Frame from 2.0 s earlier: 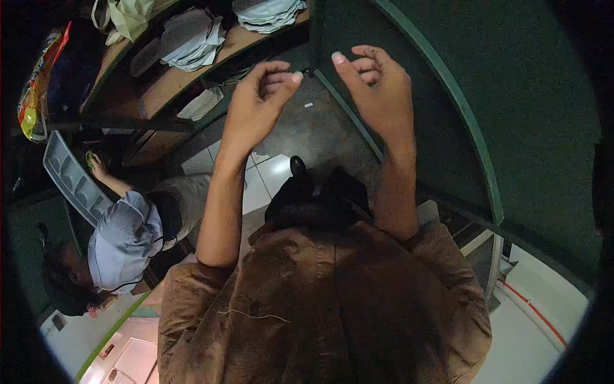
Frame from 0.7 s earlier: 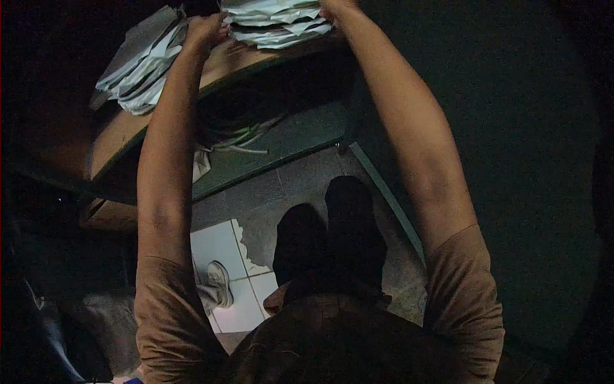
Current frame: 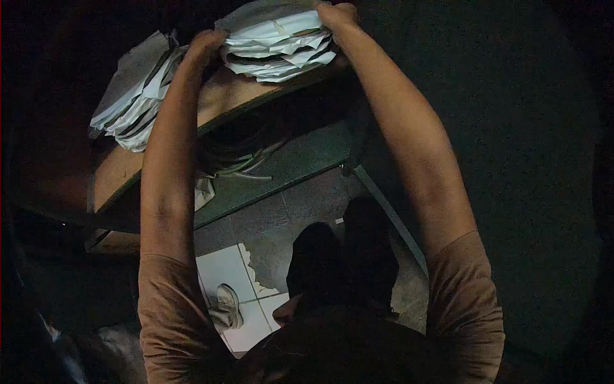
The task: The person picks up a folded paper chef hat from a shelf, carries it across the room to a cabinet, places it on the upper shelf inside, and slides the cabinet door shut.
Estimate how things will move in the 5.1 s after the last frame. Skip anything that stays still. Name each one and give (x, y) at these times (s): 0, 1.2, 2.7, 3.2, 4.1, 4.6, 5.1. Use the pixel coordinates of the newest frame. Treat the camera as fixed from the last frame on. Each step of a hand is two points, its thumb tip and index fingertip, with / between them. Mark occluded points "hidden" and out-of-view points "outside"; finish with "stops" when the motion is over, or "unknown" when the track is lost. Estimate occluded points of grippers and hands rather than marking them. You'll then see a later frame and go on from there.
white folded paper chef hat: (272, 19) (272, 10) (347, 207) (380, 224) hidden hidden hidden
left hand: (228, 29)/(223, 39) (220, 0)/(225, 2) (313, 202)/(292, 188) (322, 212)/(294, 194) unknown
right hand: (314, 4)/(324, 9) outside (398, 183)/(398, 181) (441, 201)/(434, 211) unknown

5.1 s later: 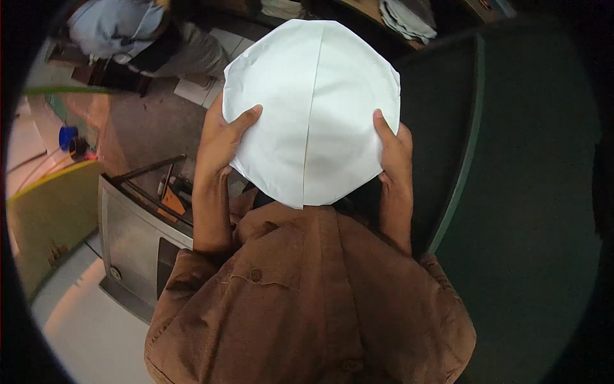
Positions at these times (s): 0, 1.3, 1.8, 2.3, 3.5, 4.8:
white folded paper chef hat: (312, 112) (256, 187) (187, 230) (147, 243) (69, 205) (51, 197)
left hand: (265, 103)/(249, 85) (207, 250)/(211, 229) (178, 293)/(177, 267) (152, 293)/(152, 276) (77, 236)/(84, 235) (55, 228)/(63, 229)
right hand: (379, 107)/(368, 111) (268, 100)/(268, 110) (168, 153)/(187, 150) (119, 188)/(138, 174) (59, 181)/(59, 160) (41, 167)/(50, 169)

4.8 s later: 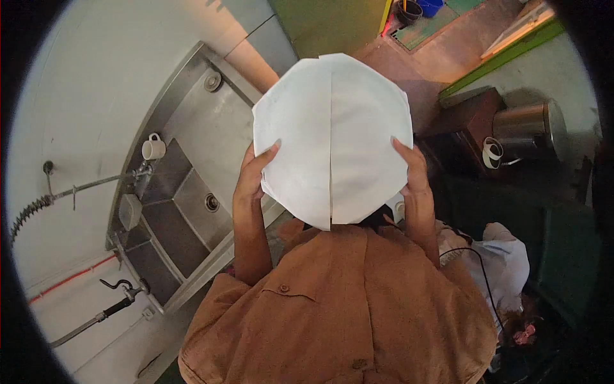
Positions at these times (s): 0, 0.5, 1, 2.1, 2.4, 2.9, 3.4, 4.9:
white folded paper chef hat: (332, 140) (377, 109) (363, 64) outside outside outside outside outside
left hand: (275, 142)/(276, 130) (326, 114)/(318, 106) (315, 73)/(309, 68) (547, 66)/(534, 25) unknown
right hand: (395, 136)/(383, 131) (438, 108)/(420, 108) (426, 55)/(407, 61) (482, 32)/(467, 37) (487, 33)/(473, 38) (474, 14)/(461, 21) (462, 2)/(453, 10) (494, 3)/(487, 6)

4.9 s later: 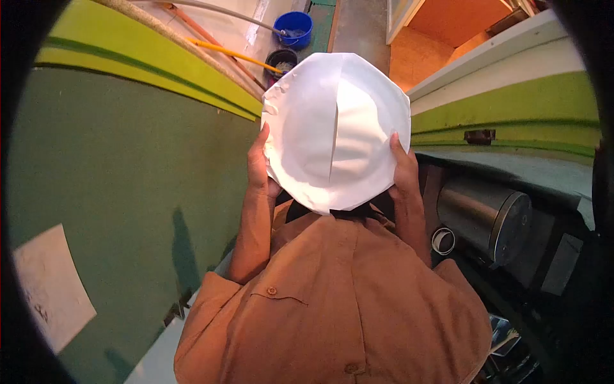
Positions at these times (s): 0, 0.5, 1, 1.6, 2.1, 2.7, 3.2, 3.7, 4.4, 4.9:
white folded paper chef hat: (336, 132) (339, 93) (327, 48) (327, 8) outside outside outside outside outside outside
left hand: (265, 121)/(284, 113) (280, 74)/(296, 75) (273, 31)/(289, 36) outside/(291, 2) outside outside outside outside outside unknown
right hand: (394, 131)/(382, 125) (393, 98)/(381, 99) (378, 52)/(370, 57) (376, 9)/(370, 17) (389, 3)/(384, 12) outside outside outside outside outside

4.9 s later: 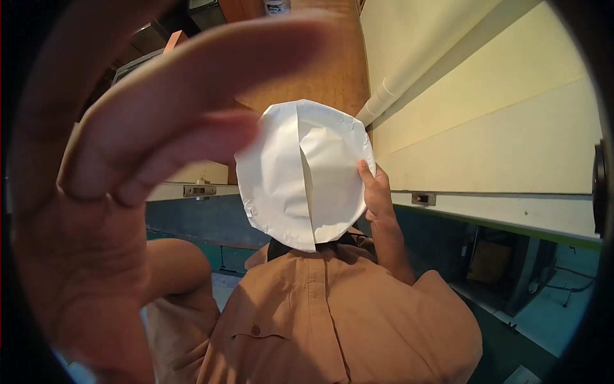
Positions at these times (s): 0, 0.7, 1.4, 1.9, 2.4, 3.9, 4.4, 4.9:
white folded paper chef hat: (304, 175) (317, 176) (328, 182) (323, 158) (310, 104) (264, 3) outside outside
right hand: (363, 158)/(354, 155) (377, 160)/(368, 157) (388, 167)/(378, 161) (383, 142)/(370, 141) (362, 82)/(358, 89) outside outside outside

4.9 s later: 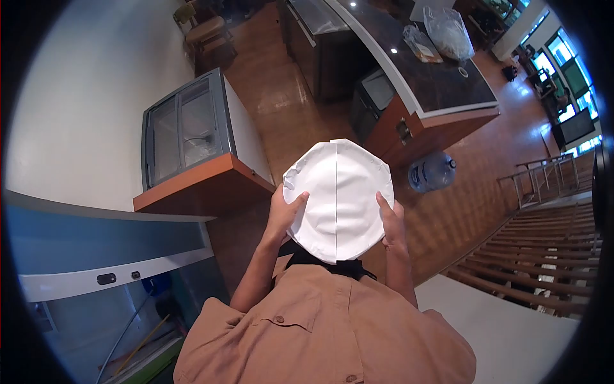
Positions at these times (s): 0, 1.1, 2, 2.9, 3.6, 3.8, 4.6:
white folded paper chef hat: (338, 201) (325, 93) (344, 31) outside outside outside outside
left hand: (307, 190)/(299, 182) (294, 89)/(287, 88) (320, 29)/(310, 30) outside outside outside outside
right hand: (378, 191)/(373, 189) (360, 76)/(356, 81) (369, 20)/(364, 26) outside outside outside outside

